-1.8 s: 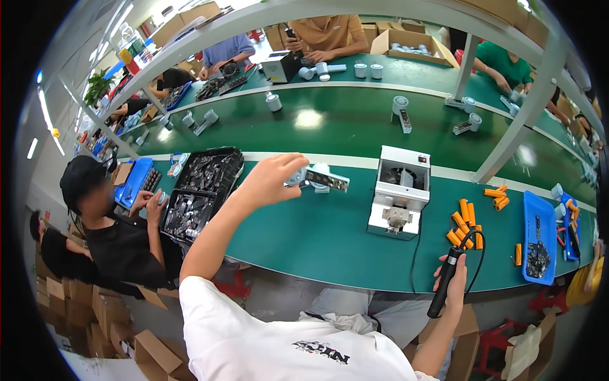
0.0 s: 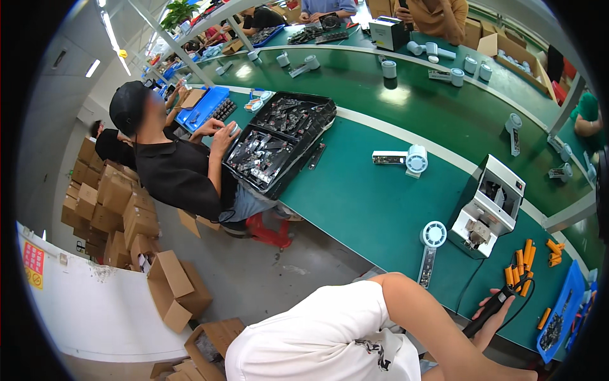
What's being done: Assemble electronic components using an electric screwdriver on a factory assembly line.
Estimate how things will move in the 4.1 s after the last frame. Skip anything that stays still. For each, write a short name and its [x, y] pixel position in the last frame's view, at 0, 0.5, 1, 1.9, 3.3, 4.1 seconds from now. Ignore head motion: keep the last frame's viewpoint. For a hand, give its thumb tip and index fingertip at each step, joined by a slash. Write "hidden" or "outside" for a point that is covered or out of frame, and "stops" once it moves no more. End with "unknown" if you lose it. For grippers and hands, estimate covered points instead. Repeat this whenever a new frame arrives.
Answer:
black electric screwdriver: [488, 311] [486, 312] [484, 313] [482, 316] [533, 228] [490, 242]
right hand: [515, 296]/[495, 291] [515, 296]/[494, 290] [515, 295]/[494, 290] [515, 296]/[495, 291] [574, 248]/[542, 198] [532, 270]/[501, 215]

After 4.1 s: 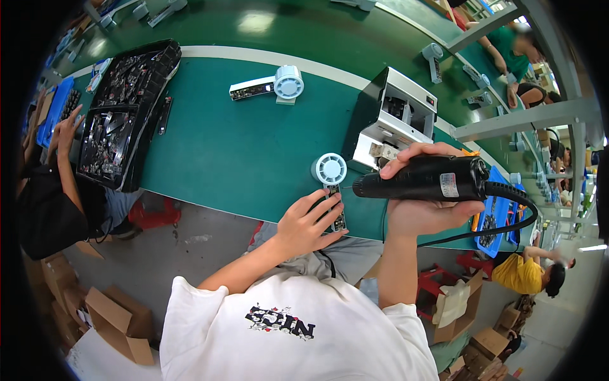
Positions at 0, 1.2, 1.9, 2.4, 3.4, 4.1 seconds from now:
black electric screwdriver: [423, 181] [416, 181] [442, 180] [453, 165] [418, 256] [410, 264]
right hand: [490, 216]/[429, 145] [476, 216]/[419, 146] [506, 221]/[449, 145] [513, 188]/[451, 135] [455, 315]/[429, 232] [439, 329]/[413, 243]

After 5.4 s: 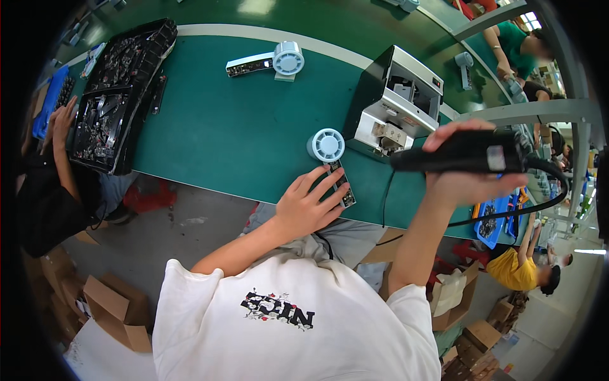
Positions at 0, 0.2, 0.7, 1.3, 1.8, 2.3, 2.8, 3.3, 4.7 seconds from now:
black electric screwdriver: [459, 154] [445, 224] [435, 225] [428, 232] [424, 229] [468, 136] [421, 166] [407, 163] [428, 179]
right hand: [528, 196]/[465, 123] [498, 276]/[462, 192] [484, 281]/[453, 196] [460, 298]/[434, 207] [471, 291]/[429, 201] [533, 169]/[469, 106] [496, 223]/[426, 125] [481, 218]/[410, 124] [500, 225]/[433, 143]

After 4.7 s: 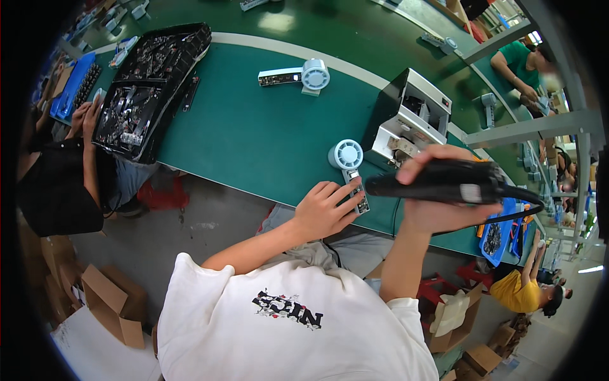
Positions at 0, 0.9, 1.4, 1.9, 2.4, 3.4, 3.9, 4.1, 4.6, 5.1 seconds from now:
black electric screwdriver: [438, 183] [422, 239] [419, 238] [421, 237] [422, 235] [491, 165] [459, 163] [445, 171] [430, 163] [423, 166]
light blue handheld fan: [351, 170] [505, 82] [431, 41] [431, 51] stops
light blue handheld fan: [253, 4] [253, 4] [253, 4] [272, 5] [273, 10] [323, 167] [332, 173] [337, 173] stops
left hand: [355, 214]/[362, 195] [376, 80]/[371, 79] [387, 48]/[389, 51] [275, 8]/outside [280, 14]/[273, 14] [346, 216]/[341, 181] [340, 217]/[345, 192] [345, 219]/[347, 192] stops
right hand: [501, 223]/[442, 152] [449, 224]/[420, 220] [449, 222]/[420, 218] [451, 222]/[422, 219] [451, 218]/[421, 215] [533, 198]/[489, 139] [512, 191]/[451, 139] [502, 208]/[441, 142] [489, 199]/[426, 134] [471, 211]/[406, 141]

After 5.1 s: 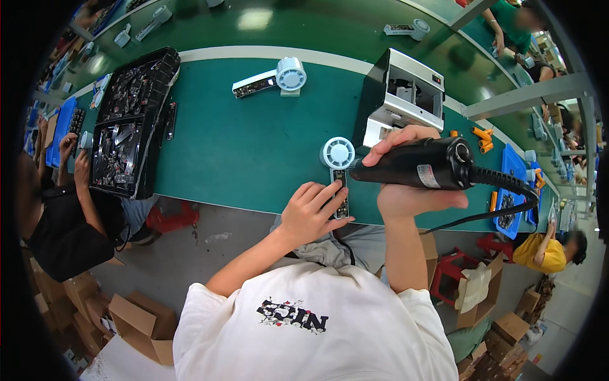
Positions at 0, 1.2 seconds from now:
black electric screwdriver: [414, 165] [471, 139]
left hand: [350, 217]/[344, 191] [355, 205]/[353, 182]
right hand: [472, 213]/[394, 135] [535, 172]/[466, 111]

